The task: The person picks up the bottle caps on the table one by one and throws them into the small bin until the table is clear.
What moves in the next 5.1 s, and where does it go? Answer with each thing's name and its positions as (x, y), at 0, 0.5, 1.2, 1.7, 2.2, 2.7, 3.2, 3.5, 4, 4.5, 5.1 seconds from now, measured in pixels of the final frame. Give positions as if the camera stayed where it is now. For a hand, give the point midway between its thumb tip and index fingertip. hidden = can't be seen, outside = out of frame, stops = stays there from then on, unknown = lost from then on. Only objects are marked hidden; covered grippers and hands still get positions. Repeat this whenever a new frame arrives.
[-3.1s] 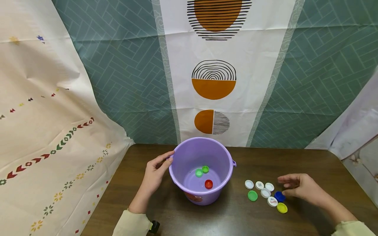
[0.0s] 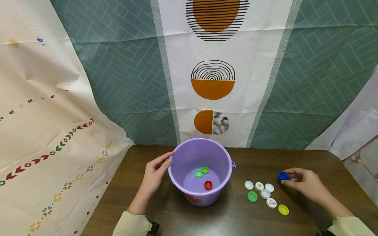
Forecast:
blue bottle cap: (283, 176) (272, 161) (260, 151) (245, 142) (231, 141) (217, 143) (208, 147) (207, 148) (205, 149) (211, 174) (211, 174)
right hand: (281, 178) (271, 164) (258, 154) (243, 144) (229, 144) (214, 146) (205, 150) (204, 150) (202, 151) (204, 150) (218, 148)

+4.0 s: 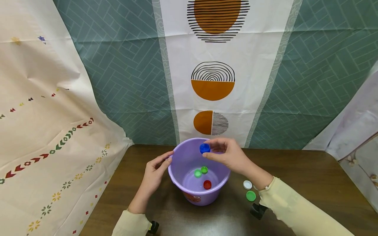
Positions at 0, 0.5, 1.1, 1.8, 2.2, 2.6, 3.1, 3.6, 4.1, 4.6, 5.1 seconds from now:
blue bottle cap: (205, 149) (210, 174) stops
yellow bottle cap: (281, 210) (281, 210) (281, 210) (281, 210) (281, 210) (281, 210) (280, 208) (280, 198) (277, 186) (277, 180) (272, 168)
right hand: (202, 151) (204, 150) (217, 148) (254, 156) (269, 178) (281, 201) (282, 209) (278, 201) (275, 188) (275, 183) (270, 169)

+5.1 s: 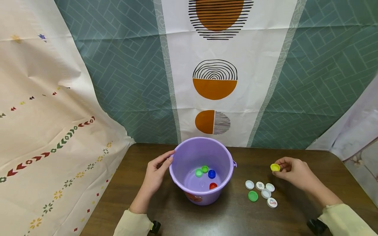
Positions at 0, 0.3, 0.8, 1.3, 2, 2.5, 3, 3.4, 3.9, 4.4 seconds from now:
yellow bottle cap: (275, 168) (267, 159) (254, 151) (242, 143) (225, 142) (216, 140) (211, 140) (209, 140) (206, 187) (206, 187)
right hand: (273, 169) (265, 162) (251, 153) (239, 145) (223, 143) (214, 143) (208, 141) (207, 141) (206, 142) (210, 141)

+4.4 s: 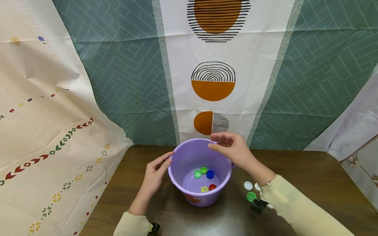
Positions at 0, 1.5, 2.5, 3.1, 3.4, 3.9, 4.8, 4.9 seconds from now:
white bottle cap: (268, 188) (268, 188) (268, 188) (268, 188) (267, 187) (267, 185) (265, 166) (263, 163)
right hand: (209, 142) (266, 159) (271, 190) (267, 189) (266, 189) (266, 187) (264, 169) (262, 166)

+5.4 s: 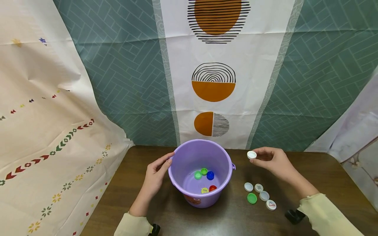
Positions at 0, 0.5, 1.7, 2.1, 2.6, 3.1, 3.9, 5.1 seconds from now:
white bottle cap: (252, 155) (245, 148) (212, 148) (204, 150) (201, 151) (201, 169) (196, 181) (196, 181)
right hand: (251, 158) (244, 152) (211, 152) (202, 154) (200, 155) (199, 155) (207, 152) (254, 159)

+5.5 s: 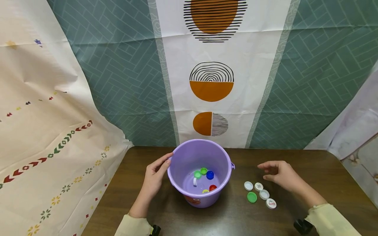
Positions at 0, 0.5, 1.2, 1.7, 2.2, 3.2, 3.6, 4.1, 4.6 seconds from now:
white bottle cap with green logo: (259, 187) (259, 187) (259, 187) (255, 186) (255, 184) (254, 166) (252, 160) (248, 150) (239, 144)
right hand: (259, 173) (260, 184) (257, 184) (253, 186) (253, 186) (251, 168) (250, 162) (245, 153) (236, 146)

